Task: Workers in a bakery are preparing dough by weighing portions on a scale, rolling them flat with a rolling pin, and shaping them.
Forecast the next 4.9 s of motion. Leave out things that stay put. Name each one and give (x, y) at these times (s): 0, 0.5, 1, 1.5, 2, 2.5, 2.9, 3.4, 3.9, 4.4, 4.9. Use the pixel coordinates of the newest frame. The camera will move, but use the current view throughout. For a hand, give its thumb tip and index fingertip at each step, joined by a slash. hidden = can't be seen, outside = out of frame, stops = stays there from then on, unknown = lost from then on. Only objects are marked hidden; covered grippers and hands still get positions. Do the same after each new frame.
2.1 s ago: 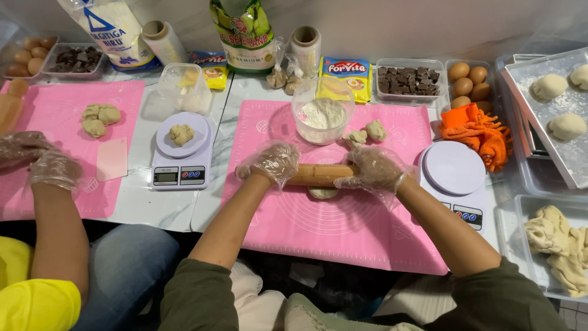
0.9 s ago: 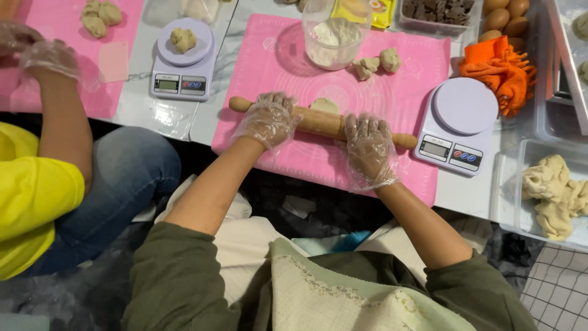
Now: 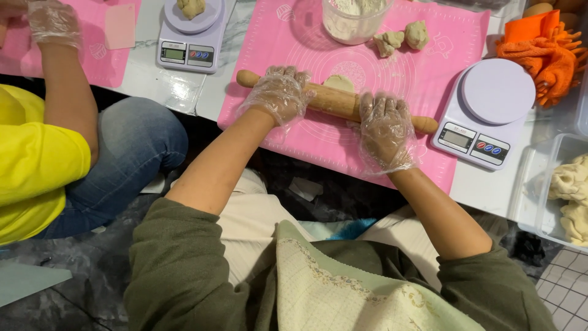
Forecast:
wooden rolling pin: (335, 102) (339, 99) (338, 83) (332, 99) (327, 120) (336, 86) (336, 70) (341, 66) (334, 87) (328, 110) (328, 109)
left hand: (313, 88)/(303, 75) (315, 86)/(303, 80) (310, 46)/(302, 50) (309, 77)/(306, 64) (304, 110)/(297, 91) (310, 48)/(304, 45) (315, 35)/(312, 37) (314, 22)/(307, 15) (309, 58)/(305, 36) (302, 94)/(298, 67) (301, 96)/(296, 66)
right hand: (353, 126)/(368, 90) (353, 112)/(375, 98) (359, 63)/(376, 72) (347, 92)/(363, 92) (336, 129)/(354, 105) (364, 60)/(378, 47) (368, 57)/(376, 53) (378, 40)/(385, 28) (362, 76)/(374, 52) (350, 119)/(367, 91) (341, 119)/(365, 90)

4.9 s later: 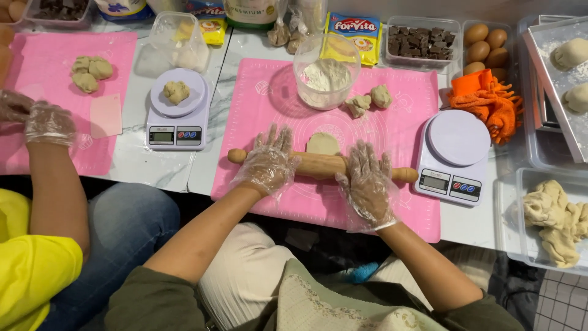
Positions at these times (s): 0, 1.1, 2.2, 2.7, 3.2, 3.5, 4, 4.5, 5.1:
wooden rolling pin: (322, 165) (320, 134) (322, 164) (320, 171) (324, 160) (324, 145) (323, 149) (322, 145) (317, 134)
flattened dough piece: (322, 151) (322, 151) (322, 151) (327, 149) (317, 136) stops
left hand: (297, 158)/(288, 133) (289, 108)/(279, 79) (303, 145)/(295, 127) (329, 139)/(329, 136) (285, 118)/(282, 119) (287, 138)/(279, 142) (305, 141)/(303, 138) (298, 122)/(294, 122) (285, 122)/(275, 124)
right hand: (334, 173)/(351, 147) (345, 116)/(352, 92) (346, 176)/(347, 153) (350, 185)/(349, 164) (360, 174)/(358, 148) (354, 153)/(351, 130) (357, 163)/(349, 131) (355, 157)/(352, 128) (334, 131)/(346, 120)

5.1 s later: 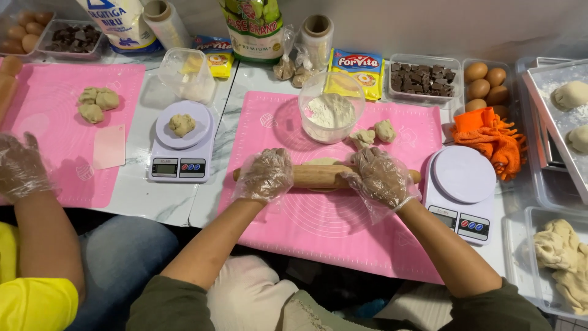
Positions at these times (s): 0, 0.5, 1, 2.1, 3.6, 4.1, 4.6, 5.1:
wooden rolling pin: (324, 177) (324, 163) (323, 159) (321, 201) (324, 169) (324, 165) (323, 169) (320, 191)
left hand: (293, 165)/(281, 165) (276, 144)/(275, 138) (282, 127)/(276, 134) (285, 203)/(277, 176) (289, 144)/(282, 146) (289, 139)/(285, 135) (288, 144)/(284, 126) (283, 187)/(275, 163)
right hand: (342, 176)/(354, 163) (344, 154)/(356, 154) (350, 147)/(360, 137) (341, 214)/(352, 187) (351, 159)/(362, 142) (353, 157)/(357, 134) (352, 162)/(357, 137) (340, 204)/(351, 177)

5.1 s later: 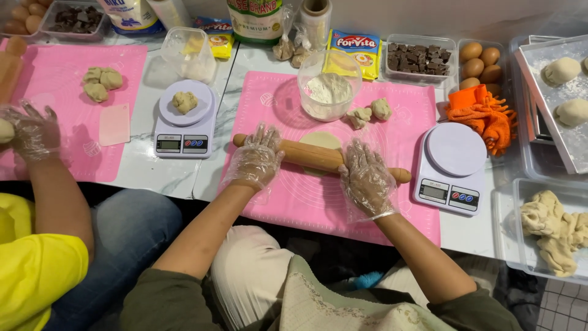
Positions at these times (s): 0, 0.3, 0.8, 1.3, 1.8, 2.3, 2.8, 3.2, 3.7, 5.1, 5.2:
wooden rolling pin: (320, 158) (319, 167) (318, 174) (333, 141) (348, 126) (345, 132) (325, 163) (327, 148) (326, 142) (319, 174) (319, 177)
left hand: (285, 153)/(277, 132) (280, 170)/(275, 145) (274, 181)/(271, 156) (277, 158)/(259, 132) (311, 152)/(300, 145) (297, 157)/(295, 147) (292, 144)/(279, 144) (291, 119)/(286, 118) (292, 105)/(287, 98) (282, 159)/(274, 141) (281, 166)/(273, 148)
right hand: (340, 170)/(349, 145) (338, 186)/(345, 157) (342, 195)/(340, 171) (358, 171)/(367, 145) (375, 165)/(390, 137) (370, 167)/(384, 142) (343, 184)/(350, 162) (343, 159)/(355, 140) (342, 145)/(349, 127) (336, 194)/(341, 164) (335, 200)/(339, 168)

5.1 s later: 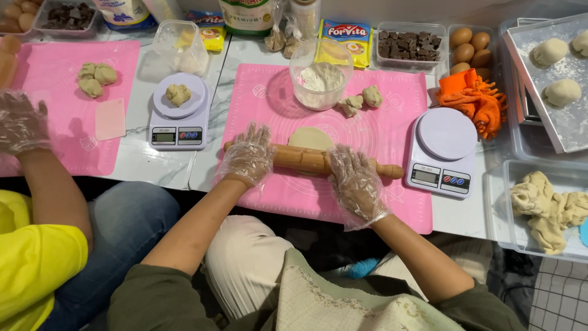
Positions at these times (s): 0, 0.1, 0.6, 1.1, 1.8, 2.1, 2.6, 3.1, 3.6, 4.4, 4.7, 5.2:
wooden rolling pin: (311, 160) (311, 163) (311, 168) (312, 130) (315, 125) (310, 150) (310, 171) (311, 144) (313, 114) (311, 155) (312, 163) (310, 162)
left hand: (274, 146)/(266, 129) (274, 154)/(266, 136) (276, 166)/(264, 142) (281, 97)/(271, 82) (274, 94)/(266, 77) (269, 133)/(261, 115) (270, 174)/(261, 149) (277, 123)/(259, 106) (277, 68)/(264, 48) (273, 142)/(262, 124) (274, 162)/(264, 138) (279, 154)/(267, 131)
right hand: (329, 180)/(332, 149) (328, 185)/(331, 154) (323, 198)/(329, 163) (330, 117)/(340, 89) (335, 113)/(341, 86) (328, 159)/(330, 132) (323, 202)/(329, 172) (324, 145)/(332, 122) (342, 92)/(354, 58) (327, 171)/(334, 143) (328, 194)/(333, 163) (326, 179)/(333, 152)

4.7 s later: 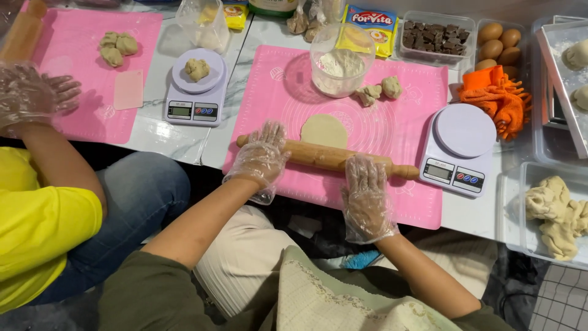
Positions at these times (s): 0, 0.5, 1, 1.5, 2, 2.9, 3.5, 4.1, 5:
wooden rolling pin: (326, 157) (325, 156) (326, 129) (327, 109) (339, 143) (341, 186) (331, 133) (333, 109) (323, 144)
flattened dough piece: (323, 139) (323, 139) (323, 139) (323, 139) (323, 139) (330, 125) (327, 130) stops
left hand: (288, 153)/(280, 129) (294, 145)/(284, 121) (293, 103)/(283, 84) (291, 64)/(279, 40) (316, 114)/(311, 94) (352, 124)/(339, 131) (304, 109)/(293, 109) (292, 83)/(291, 76) (280, 128)/(274, 107)
right hand: (340, 189)/(348, 158) (340, 174)/(349, 148) (341, 126)/(357, 111) (353, 91)/(371, 67) (355, 149)/(367, 119) (363, 203)/(365, 178) (343, 155)/(354, 131) (341, 104)/(355, 100) (325, 161)/(333, 132)

